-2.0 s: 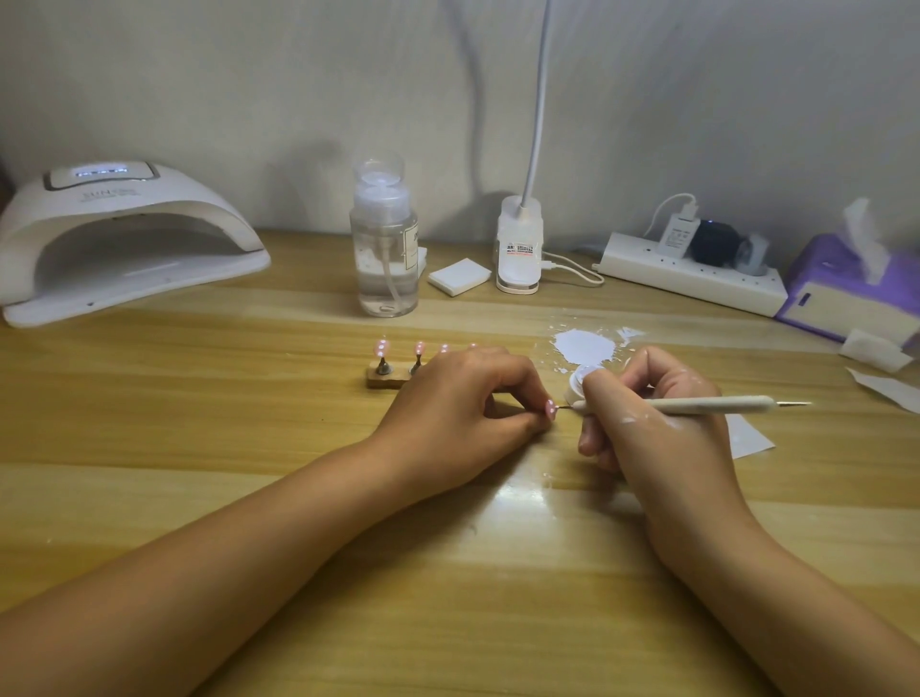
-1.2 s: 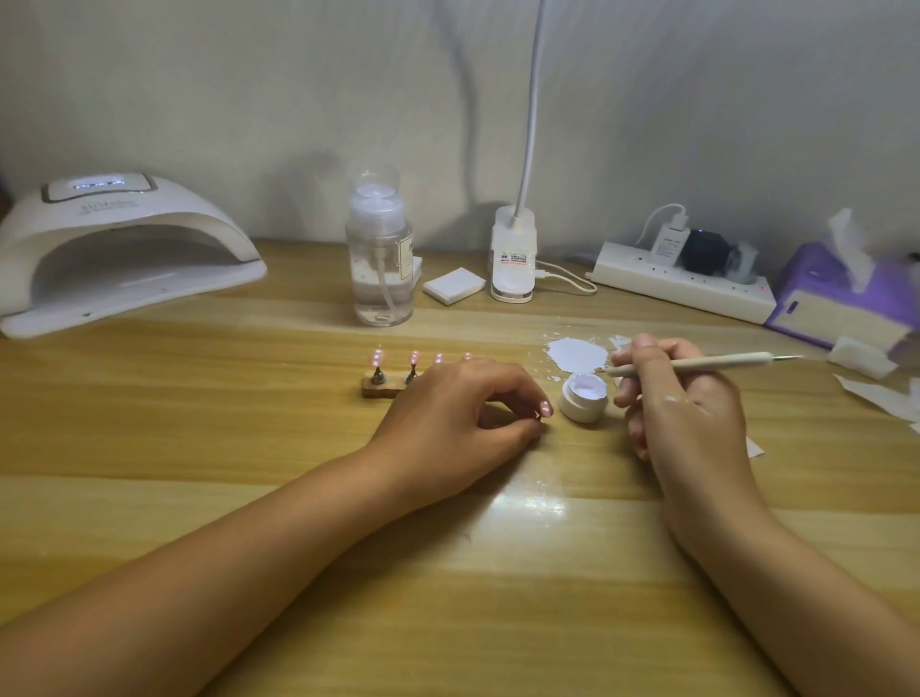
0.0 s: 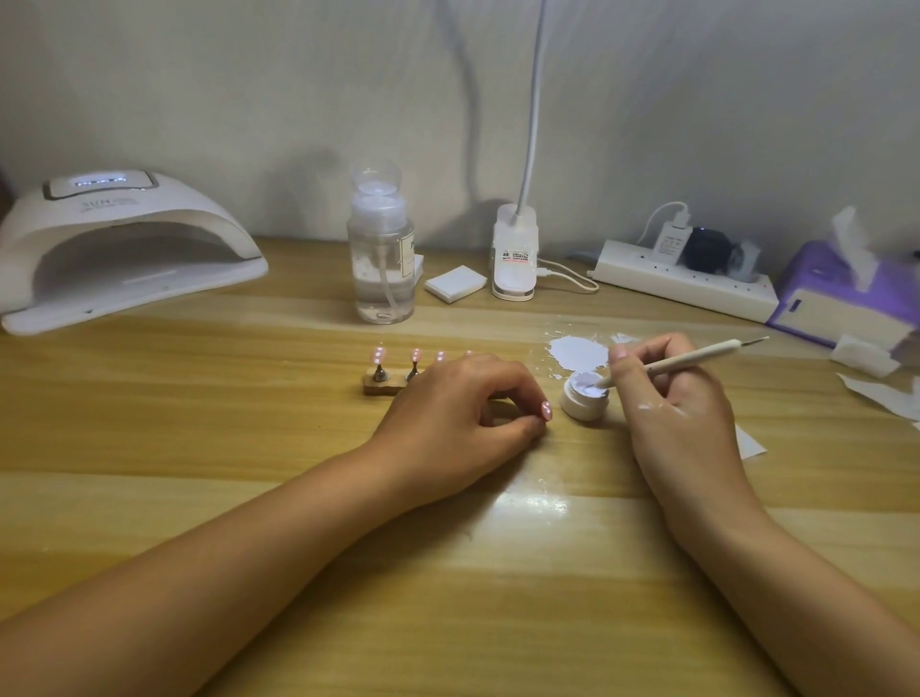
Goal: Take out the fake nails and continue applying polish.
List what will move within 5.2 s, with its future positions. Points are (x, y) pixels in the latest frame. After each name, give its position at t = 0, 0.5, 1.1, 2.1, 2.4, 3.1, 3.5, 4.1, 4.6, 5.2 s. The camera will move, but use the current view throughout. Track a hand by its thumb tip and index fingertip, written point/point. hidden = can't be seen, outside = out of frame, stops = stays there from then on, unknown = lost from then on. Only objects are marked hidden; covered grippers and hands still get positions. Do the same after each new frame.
white dotting pen: (678, 362) (683, 403) (666, 413) (663, 412) (672, 412) (666, 412) (664, 413) (667, 411) (680, 416) (620, 398)
right hand: (617, 341)/(622, 377) (601, 333)/(614, 354) (572, 400)/(595, 419) (570, 403)/(593, 419) (574, 390)/(599, 413) (573, 393)/(591, 411) (567, 388)/(593, 413) (575, 384)/(603, 409) (594, 341)/(616, 380) (572, 369)/(575, 353)

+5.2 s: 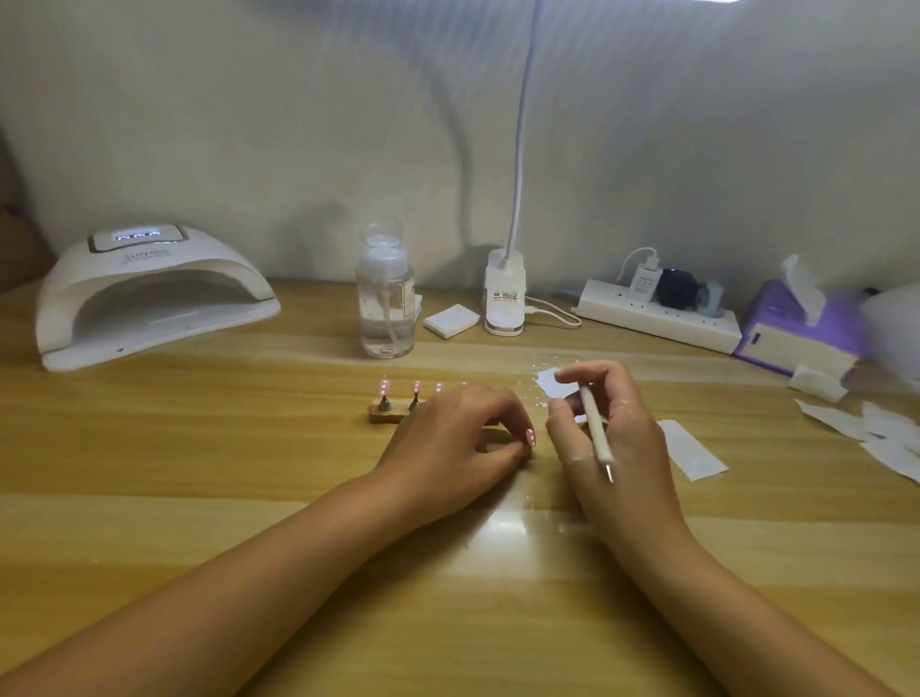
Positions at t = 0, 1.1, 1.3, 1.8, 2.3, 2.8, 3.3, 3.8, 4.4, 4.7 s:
white dotting pen: (595, 423) (595, 445) (592, 454) (576, 440) (536, 408) (525, 415) (523, 416) (517, 418) (521, 419) (534, 421)
pink dotted fake nail on metal peg: (530, 437) (539, 421) (543, 428) (538, 423) (508, 392) (495, 402) (494, 404) (494, 408) (497, 407) (501, 410)
left hand: (529, 443)/(531, 441) (524, 425)/(534, 413) (529, 431)/(536, 417) (409, 426)/(402, 362) (418, 427)/(421, 396) (417, 418)/(428, 393) (413, 415)/(424, 390) (412, 411)/(424, 390) (398, 409)/(407, 392) (403, 412)/(407, 360)
right hand: (553, 397)/(555, 383) (533, 438)/(563, 398) (532, 444)/(563, 402) (526, 443)/(550, 392) (505, 411)/(517, 369) (494, 411)/(501, 372) (495, 418)/(500, 372) (497, 420)/(497, 370) (496, 421)/(503, 371) (496, 423)/(517, 372)

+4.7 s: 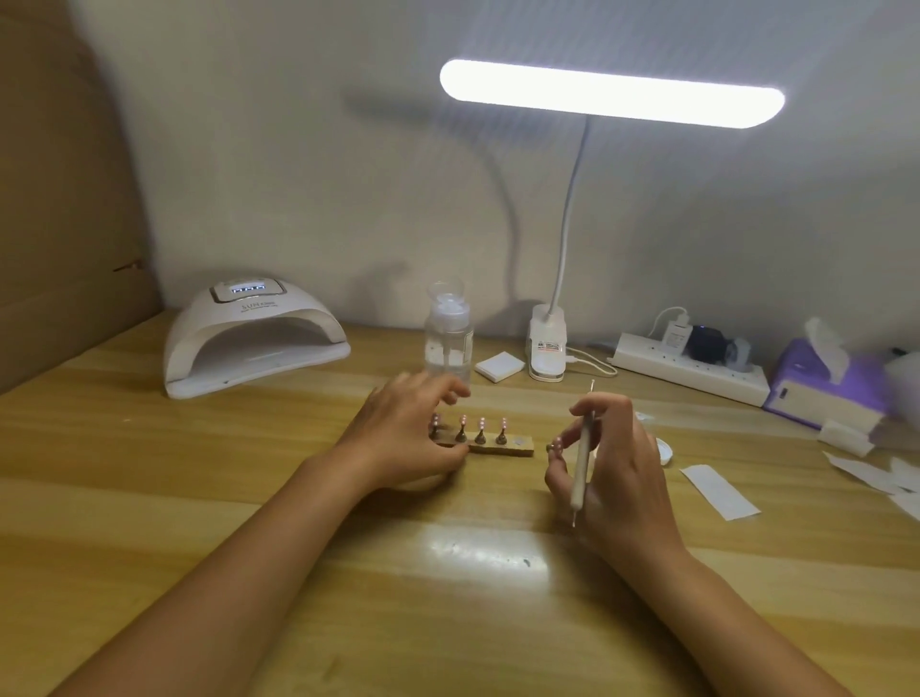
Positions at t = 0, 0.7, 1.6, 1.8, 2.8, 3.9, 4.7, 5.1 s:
white dotting pen: (584, 458) (597, 481) (668, 470) (671, 475) (664, 477) (671, 478) (664, 477) (663, 478)
pink dotted fake nail on metal peg: (555, 447) (580, 466) (576, 477) stops
left hand: (467, 446)/(471, 401) (565, 474)/(581, 463) (568, 484)/(578, 478) (565, 482)/(577, 479) (560, 483)/(571, 482) stops
right hand: (549, 459)/(570, 415) (567, 483)/(594, 438) (601, 425)/(610, 444) (600, 457)/(621, 474) (593, 467)/(613, 481) (599, 458)/(626, 475) (594, 459)/(616, 474) (591, 459)/(610, 473)

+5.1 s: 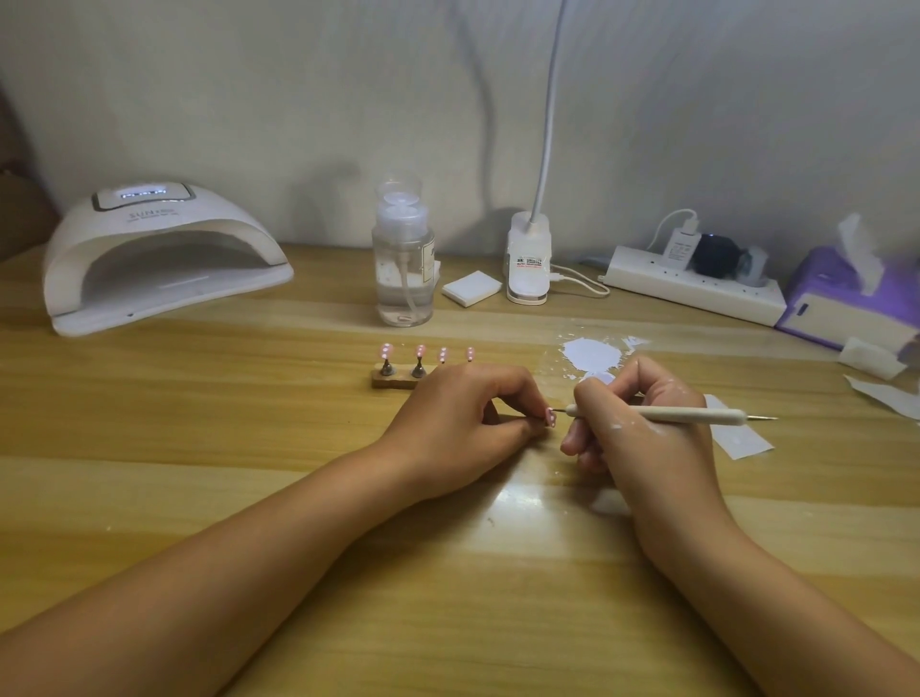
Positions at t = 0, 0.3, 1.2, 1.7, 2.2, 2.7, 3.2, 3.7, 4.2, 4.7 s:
white dotting pen: (664, 414) (673, 415) (667, 414) (668, 415) (668, 414) (692, 421) (623, 427) (630, 430) (640, 424) (640, 420)
pink dotted fake nail on metal peg: (551, 417) (551, 416) (550, 415) (550, 414) (549, 415) (552, 398) (536, 376) (547, 365) (569, 367) (568, 367)
wooden holder with fake nails: (418, 378) (418, 378) (418, 378) (418, 378) (418, 378) (418, 378) (418, 378) (418, 378) (418, 378) (461, 384)
left hand: (537, 423)/(549, 423) (541, 423)/(551, 423) (541, 421)/(553, 421) (538, 422)/(550, 422) (539, 422)/(552, 422) (542, 409)/(555, 406) (544, 388)/(528, 372) (529, 374)/(535, 370) (420, 383)/(399, 320) (436, 392)/(440, 371)
right hand: (575, 393)/(598, 410) (584, 388)/(613, 409) (578, 408)/(598, 423) (580, 408)/(600, 423) (583, 398)/(600, 417) (639, 333)/(617, 349) (544, 390)/(548, 386) (540, 379)/(548, 375) (558, 376)/(563, 381) (559, 376)/(563, 378)

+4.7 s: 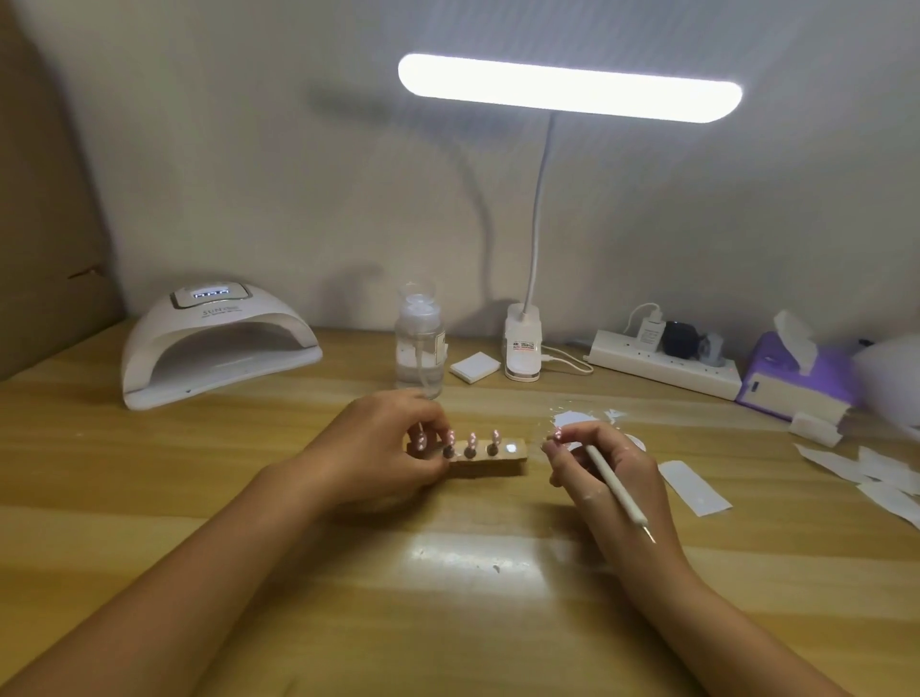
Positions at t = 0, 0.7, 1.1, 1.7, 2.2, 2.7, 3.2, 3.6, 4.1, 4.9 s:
white dotting pen: (614, 481) (602, 491) (601, 492) (667, 455) (660, 463) (663, 457) (664, 462) (651, 477) (687, 447) (646, 457)
pink dotted fake nail on metal peg: (556, 437) (548, 444) (548, 447) (497, 448) (497, 443) (502, 433) stops
wooden holder with fake nails: (471, 451) (495, 449) (496, 450) (453, 448) stops
round white jar lid: (634, 444) (634, 444) (634, 444) (634, 444) (634, 444) (634, 444) (634, 444) (624, 464) (610, 444) (592, 449)
left hand: (448, 458)/(451, 441) (471, 457)/(474, 432) (472, 458)/(475, 434) (429, 443)/(437, 427) (431, 446)/(442, 409) (443, 450)/(430, 400) (595, 496)/(552, 433) (607, 467)/(572, 447) (617, 467)/(599, 450) (599, 469)/(570, 449)
right hand: (548, 445)/(551, 446) (543, 450)/(546, 449) (543, 456)/(545, 452) (619, 451)/(650, 410) (610, 457)/(642, 432) (610, 452)/(651, 417) (610, 459)/(664, 423) (610, 475)/(637, 430) (618, 449)/(636, 415) (622, 434)/(616, 412)

